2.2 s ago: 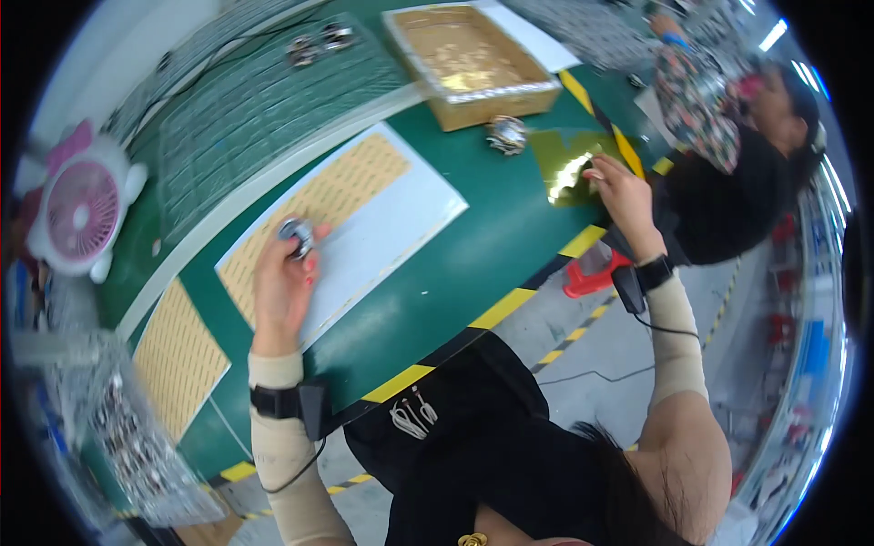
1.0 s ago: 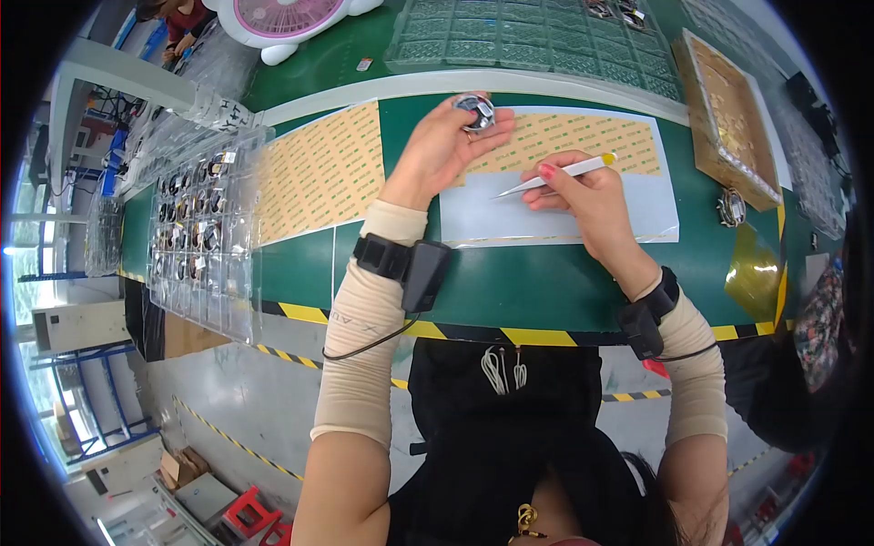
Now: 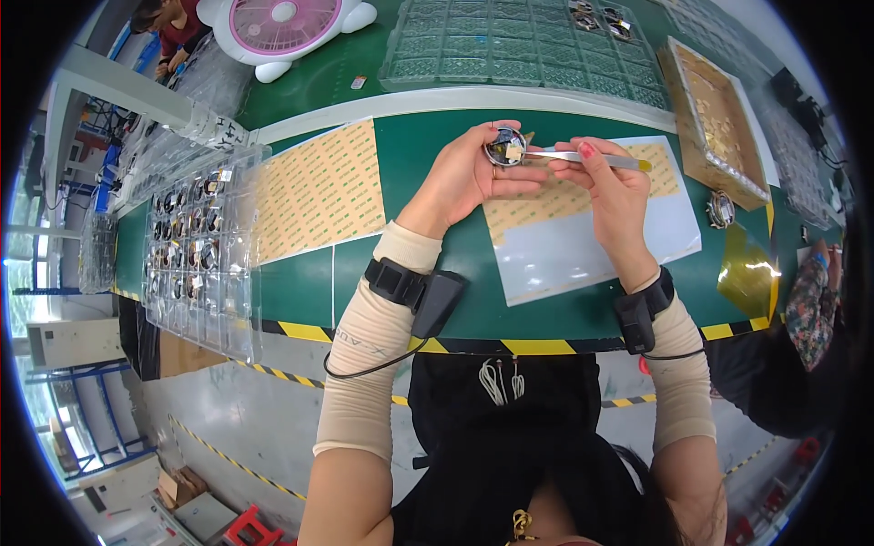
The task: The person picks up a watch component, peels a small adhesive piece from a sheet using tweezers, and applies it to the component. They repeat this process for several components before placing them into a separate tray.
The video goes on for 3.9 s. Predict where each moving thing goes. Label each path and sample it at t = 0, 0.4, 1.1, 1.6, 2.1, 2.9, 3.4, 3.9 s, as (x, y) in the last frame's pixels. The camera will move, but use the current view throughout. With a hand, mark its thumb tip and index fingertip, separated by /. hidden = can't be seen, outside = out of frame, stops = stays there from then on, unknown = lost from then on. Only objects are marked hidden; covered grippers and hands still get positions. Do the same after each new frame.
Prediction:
metal tweezers: (587, 158) (591, 165) (630, 155) (590, 158) (579, 153) (591, 170) (573, 174) (576, 171)
half-used adhesive sheet: (590, 218) (601, 226) (566, 180) stops
round watch component: (505, 146) (508, 154) (502, 145) (456, 123) (165, 284) hidden hidden hidden
round watch component: (584, 23) (584, 23) (584, 23) (584, 23) (584, 23) (584, 23) (576, 21) outside
left hand: (495, 131)/(519, 129) (509, 151)/(524, 140) (510, 148)/(522, 127) (444, 128)/(456, 117) (160, 281)/(158, 274) (250, 129)/(264, 92) (576, 21)/(567, 15) outside/(571, 1)
right hand: (591, 146)/(574, 138) (593, 158)/(576, 150) (640, 145)/(619, 135) (610, 151)/(595, 146) (604, 141)/(588, 140) (585, 160)/(571, 162) (564, 162)/(548, 168) (570, 160)/(553, 167)

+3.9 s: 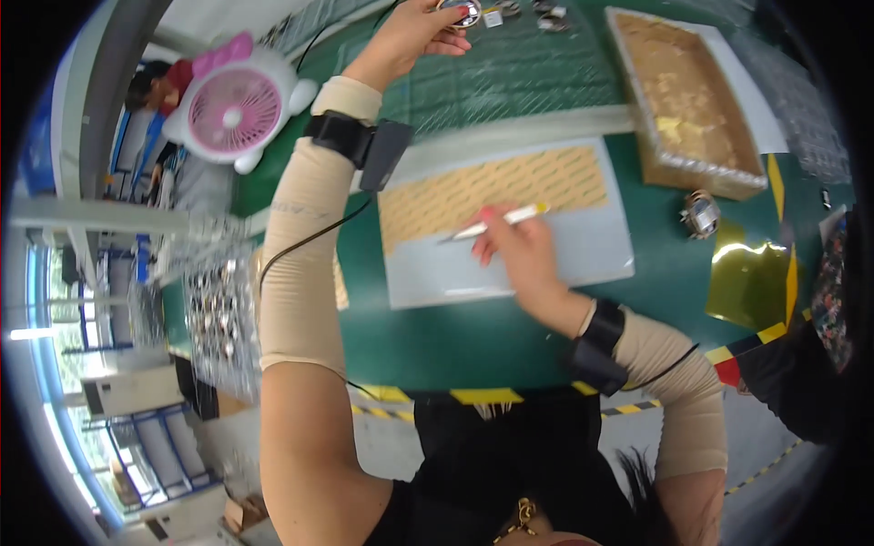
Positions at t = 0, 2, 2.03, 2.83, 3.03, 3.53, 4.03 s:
half-used adhesive sheet: (505, 222) (520, 239) (520, 239) (517, 222) stops
round watch component: (462, 12) (438, 229) (438, 229) (416, 220) (336, 244) (202, 367) (191, 371)
left hand: (462, 13)/(464, 20) (424, 214)/(458, 206) (426, 215)/(459, 206) (416, 215)/(432, 201) (336, 241)/(349, 228) (194, 358)/(194, 355) (183, 366)/(183, 368)
right hand: (486, 213)/(473, 224) (503, 210)/(488, 206) (501, 212)/(486, 207) (479, 235)/(461, 225) (487, 254)/(477, 246) (494, 253)/(483, 245) (545, 353)/(533, 345)

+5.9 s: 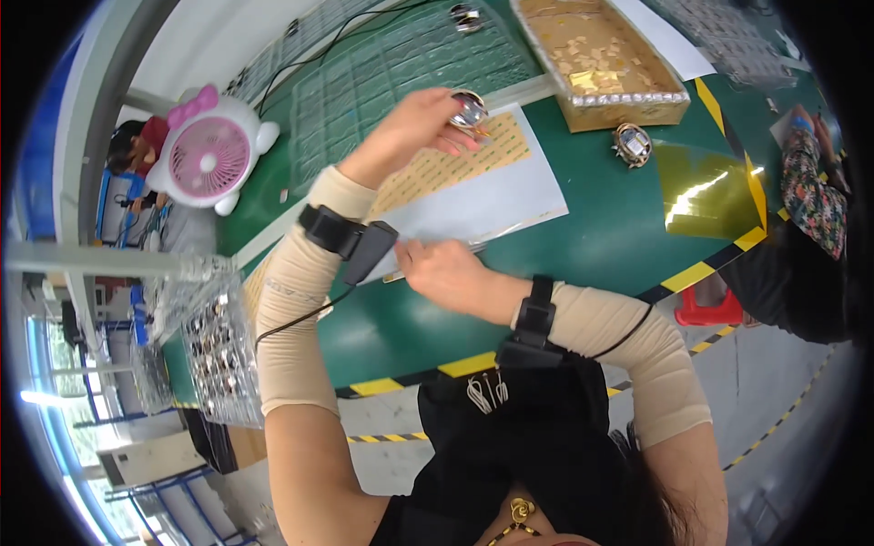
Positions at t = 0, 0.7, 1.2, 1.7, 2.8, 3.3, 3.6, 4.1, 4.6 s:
metal tweezers: (434, 263) (568, 146) (569, 149) (571, 132) (469, 186) (472, 201) (472, 204) (472, 209) (510, 186)
round watch component: (466, 109) (469, 214) (471, 216) (470, 217) (371, 236) (361, 237) (349, 242) (349, 237) (358, 250)
left hand: (463, 100)/(476, 110) (484, 203)/(483, 196) (490, 202)/(487, 195) (486, 190)/(489, 179) (401, 206)/(415, 188) (405, 209)/(416, 187) (392, 210)/(408, 180) (399, 207)/(401, 182) (409, 218)/(419, 190)
right hand: (420, 271)/(410, 250) (566, 130)/(555, 136) (567, 132)/(556, 137) (576, 116)/(558, 114) (463, 172)/(452, 174) (468, 197)/(456, 192) (467, 198)/(455, 195) (467, 202)/(458, 198) (496, 165)/(474, 166)

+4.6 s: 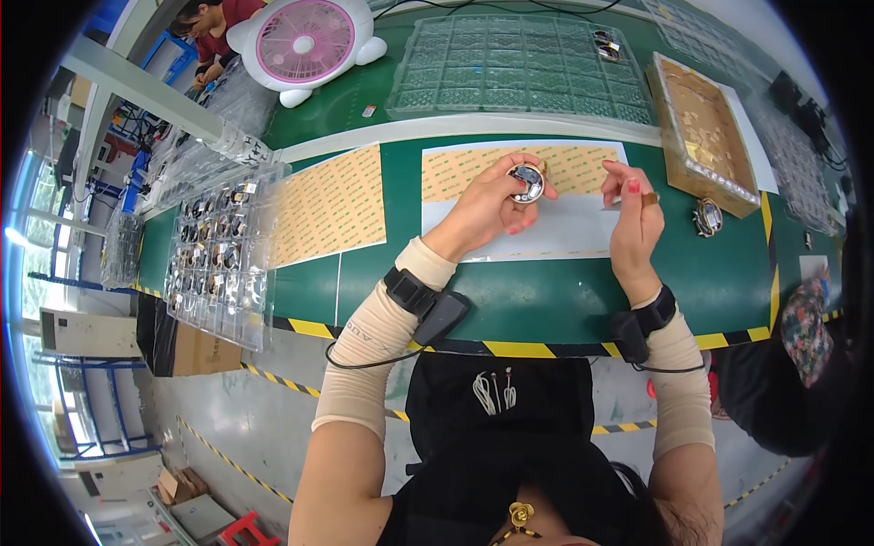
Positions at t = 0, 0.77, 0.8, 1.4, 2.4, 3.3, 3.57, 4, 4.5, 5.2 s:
metal tweezers: (631, 202) (584, 215) (584, 215) (589, 201) (567, 207) (576, 221) (567, 230) (560, 231) (563, 224) hidden
round watch component: (524, 183) (524, 185) (524, 185) (523, 187) (534, 193) (535, 191) (531, 188) (531, 188) (537, 184) (560, 198)
left hand: (523, 185)/(541, 166) (511, 162)/(538, 165) (510, 162)/(538, 166) (509, 159)/(535, 169) (523, 170)/(548, 175) (531, 177)/(540, 176) (528, 175)/(533, 172) (532, 182)/(534, 171) (535, 190)/(545, 171) (551, 197)/(568, 184)
right hand: (631, 180)/(606, 171) (570, 217)/(566, 202) (570, 217)/(566, 202) (584, 196)/(572, 183) (572, 202)/(552, 168) (572, 201)/(562, 179) (566, 203)/(552, 184) (557, 207)/(544, 190) (553, 203)/(544, 187) (560, 198)/(566, 194)

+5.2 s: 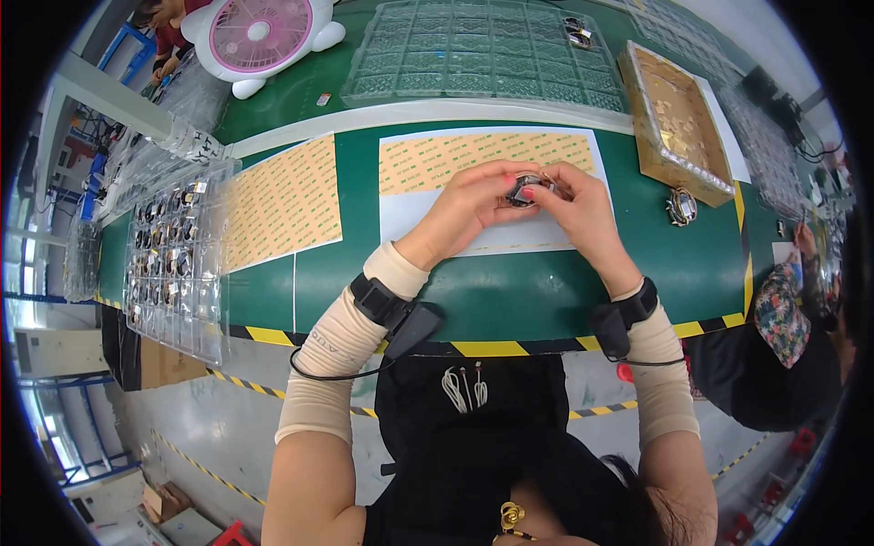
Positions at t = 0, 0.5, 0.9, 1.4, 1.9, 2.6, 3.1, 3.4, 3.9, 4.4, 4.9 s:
round watch component: (529, 190) (533, 204) (526, 202) (616, 182) (702, 238) stops
round watch component: (575, 26) (575, 26) (575, 26) (575, 26) (575, 26) (575, 26) (580, 22) (570, 22) (476, 3) (466, 154) (484, 161)
round watch component: (579, 40) (579, 40) (579, 40) (579, 40) (579, 40) (578, 42) (556, 34) (538, 27) (491, 14) (547, 163) (532, 205)
left hand: (518, 189)/(537, 175) (506, 199)/(532, 191) (507, 190)/(534, 186) (491, 170)/(511, 161) (506, 179)/(520, 167) (511, 200)/(522, 179) (519, 202)/(529, 178) unknown
right hand: (528, 190)/(534, 185) (519, 211)/(529, 203) (523, 211)/(535, 198) (610, 194)/(626, 177) (714, 188)/(734, 177) (576, 37)/(586, 37) (578, 21)/(590, 24) (568, 18)/(579, 21) (478, 6)/(482, 1) (546, 161)/(545, 149) (583, 151)/(578, 145)

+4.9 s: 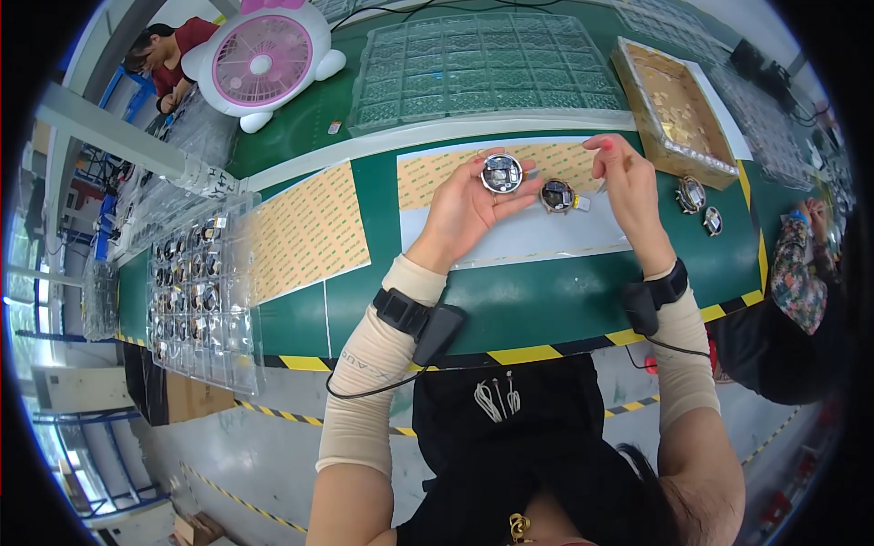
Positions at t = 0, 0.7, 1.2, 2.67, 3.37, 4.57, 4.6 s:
metal tweezers: (612, 175) (577, 194) (567, 190) (576, 179) stops
right hand: (591, 152)/(585, 148) (564, 199)/(557, 188) (560, 200)/(551, 183) (575, 171)/(561, 165) stops

